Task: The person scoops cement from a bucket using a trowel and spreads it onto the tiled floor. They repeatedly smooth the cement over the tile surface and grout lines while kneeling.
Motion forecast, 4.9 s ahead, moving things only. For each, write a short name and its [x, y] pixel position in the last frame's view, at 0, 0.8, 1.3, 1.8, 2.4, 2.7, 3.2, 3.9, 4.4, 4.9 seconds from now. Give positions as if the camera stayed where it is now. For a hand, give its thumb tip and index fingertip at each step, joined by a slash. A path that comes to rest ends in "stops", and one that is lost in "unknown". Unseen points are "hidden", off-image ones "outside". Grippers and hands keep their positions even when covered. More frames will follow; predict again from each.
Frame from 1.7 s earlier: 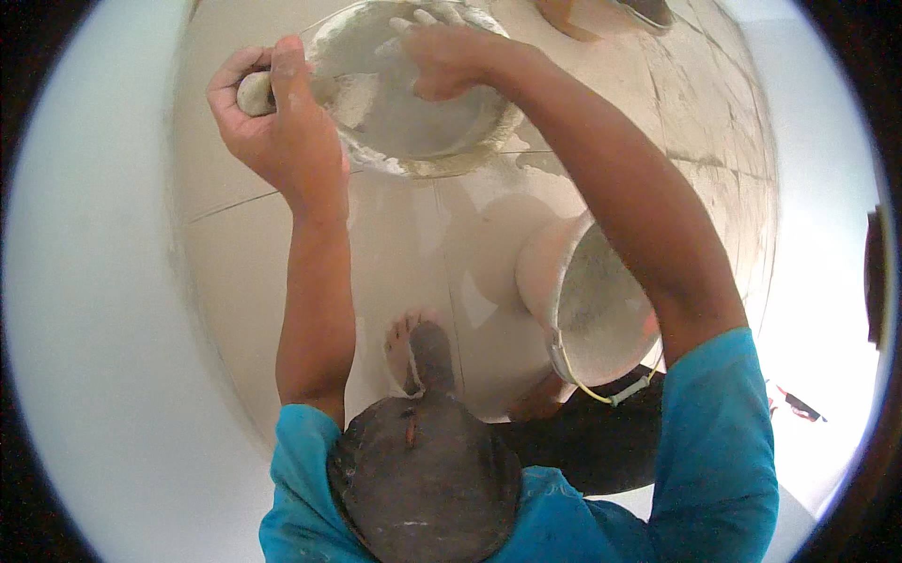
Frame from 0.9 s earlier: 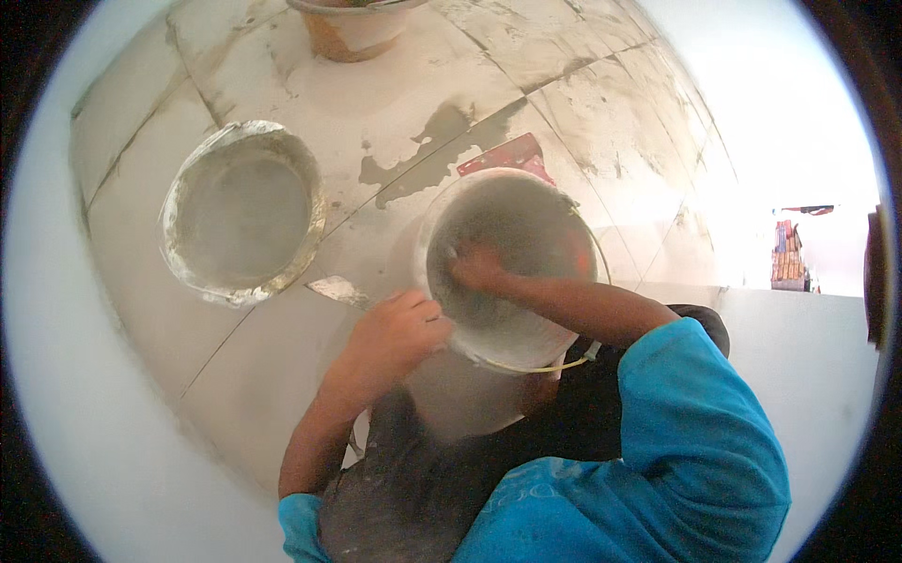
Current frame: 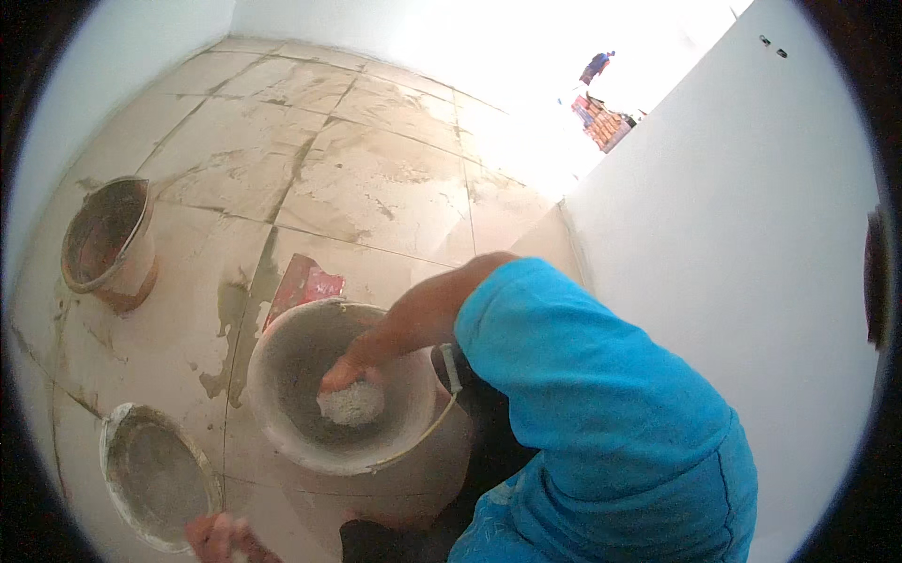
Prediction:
small putty knife trowel: hidden [175, 553] [170, 537] [171, 547] [172, 555] [166, 553] [132, 508] [126, 485] [123, 476] [116, 472]
orange bucket with yellow handle: [342, 387] [342, 387] [342, 387] [342, 387] [342, 387] [342, 387] [342, 387] [408, 236] [492, 194] [416, 221]
left hand: [245, 526]/[226, 518] [157, 557]/[153, 561] [152, 541]/[148, 543] [143, 562]/[145, 561] [148, 562]/[142, 562] [140, 555]/[140, 555] [97, 489]/[93, 480] [91, 463]/[73, 455] [106, 462]/[99, 473] [104, 473]/[92, 473]
right hand: [333, 413]/[341, 417] [137, 441]/[144, 460] [160, 459]/[160, 450] [167, 487]/[150, 466] [158, 482]/[151, 475] [168, 477]/[163, 475] [273, 325]/[257, 288] [453, 236]/[446, 238] [530, 202]/[524, 203] [438, 268]/[437, 267]

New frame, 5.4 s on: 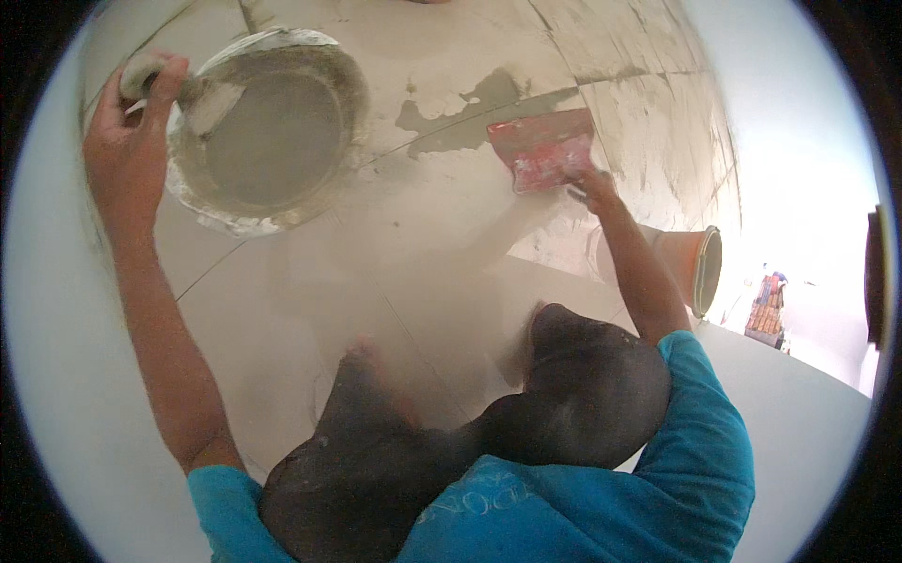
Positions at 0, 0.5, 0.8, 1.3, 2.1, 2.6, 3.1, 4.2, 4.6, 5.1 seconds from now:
small putty knife trowel: [189, 93] [207, 110] [216, 109] [263, 110] [272, 109] [257, 101] [271, 104] [274, 113] [247, 107] [279, 95]
wide red plastic scraper: [544, 148] [586, 110] [524, 90] [418, 113] [401, 184] [397, 79] [443, 147] [441, 146] [443, 132] [446, 114]
left hand: [184, 68]/[161, 61] [213, 81]/[189, 76] [231, 99]/[216, 92] [292, 117]/[280, 106] [295, 115]/[286, 100] [276, 107]/[254, 99] [302, 103]/[284, 89] [295, 115]/[278, 100] [263, 112]/[241, 108] [301, 93]/[278, 86]
right hand: [576, 162]/[578, 161] [590, 83]/[606, 73] [510, 59]/[518, 50] [444, 125]/[444, 106] [379, 224]/[368, 203] [417, 71]/[413, 68] [489, 146]/[466, 143] [474, 152]/[453, 146] [421, 55]/[428, 53] [469, 111]/[458, 100]

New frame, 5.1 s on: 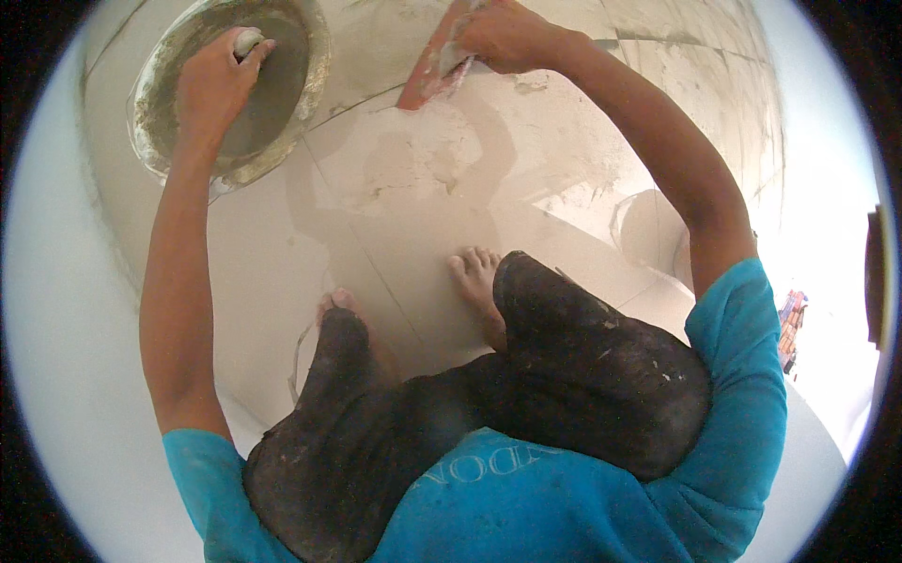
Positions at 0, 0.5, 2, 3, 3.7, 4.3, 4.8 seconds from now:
small putty knife trowel: [248, 46] [216, 86] [245, 82] [199, 86] [204, 90] [193, 110] [217, 101]
wide red plastic scraper: [440, 59] [604, 66] [454, 90] [514, 64] [524, 71] [523, 74] [518, 77]
left hand: [270, 42]/[250, 36] [233, 75]/[212, 81] [265, 82]/[248, 76] [213, 76]/[192, 76] [219, 80]/[199, 80] [211, 99]/[199, 103] [238, 106]/[222, 97]
right hand: [472, 57]/[462, 44] [589, 38]/[605, 43] [493, 100]/[461, 91] [553, 81]/[555, 75] [554, 88]/[553, 73] [550, 89]/[546, 78] [546, 106]/[546, 98]

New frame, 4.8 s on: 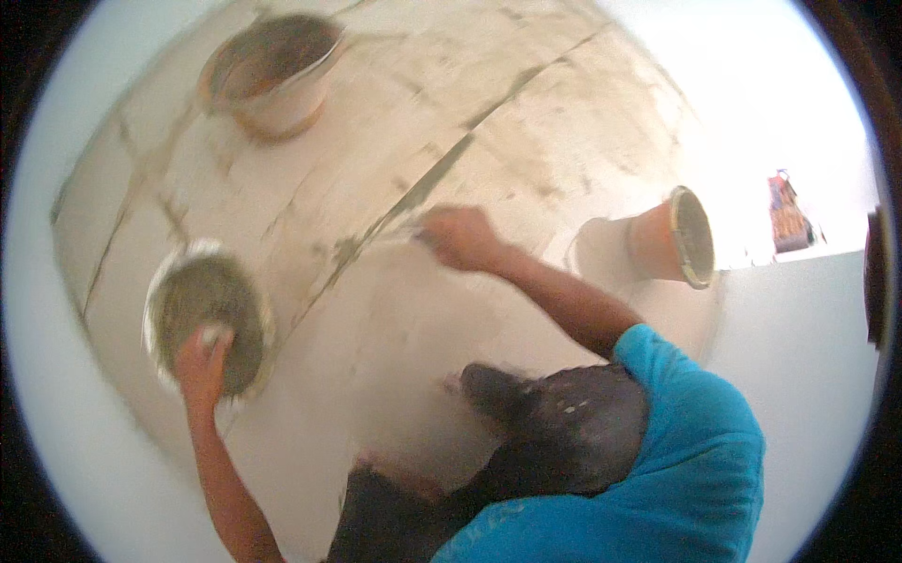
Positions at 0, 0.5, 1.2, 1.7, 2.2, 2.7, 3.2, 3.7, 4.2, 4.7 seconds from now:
small putty knife trowel: [213, 336] [221, 316] [223, 331] [214, 305] [194, 304] [199, 323] [201, 325] [167, 352] [177, 352] [170, 374]
left hand: [229, 338]/[214, 332] [231, 319]/[219, 313] [234, 333]/[224, 327] [225, 305]/[212, 303] [208, 303]/[196, 307] [212, 322]/[201, 328] [186, 319]/[178, 330] [159, 339]/[145, 355] [164, 335]/[172, 331] [163, 364]/[163, 357]
right hand: [435, 241]/[433, 234] [424, 250]/[416, 241] [427, 255]/[418, 245] [427, 247]/[415, 234] [430, 240]/[421, 227] [431, 237]/[425, 226] [442, 235]/[432, 222] [444, 236]/[429, 220] [441, 234]/[431, 221] [424, 235]/[410, 216]

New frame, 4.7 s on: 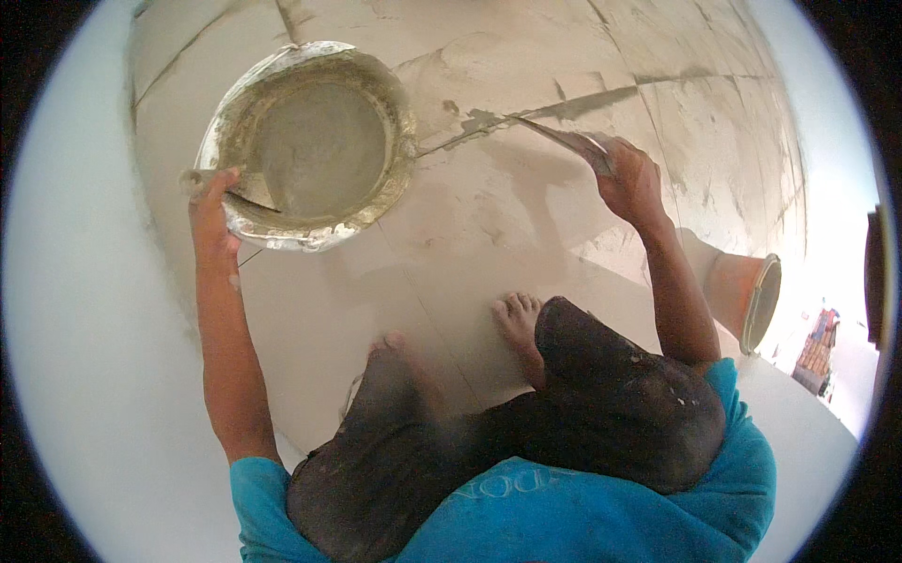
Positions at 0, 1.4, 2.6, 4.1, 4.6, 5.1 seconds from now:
small putty knife trowel: [234, 186] [222, 195] [216, 194] stops
white-crusted bucket of wet cement: [307, 146] [288, 158] [288, 162] [287, 156] stops
wide red plastic scraper: [575, 144] [543, 153] [547, 145] [551, 141] stops
left hand: [232, 172]/[232, 164] [217, 177]/[208, 171] [211, 174]/[196, 169] [208, 170]/[191, 166] stops
right hand: [595, 161]/[589, 136] [573, 167]/[569, 150] [573, 160]/[570, 142] [582, 157]/[576, 138] [577, 149]/[573, 133] [585, 157]/[579, 137]

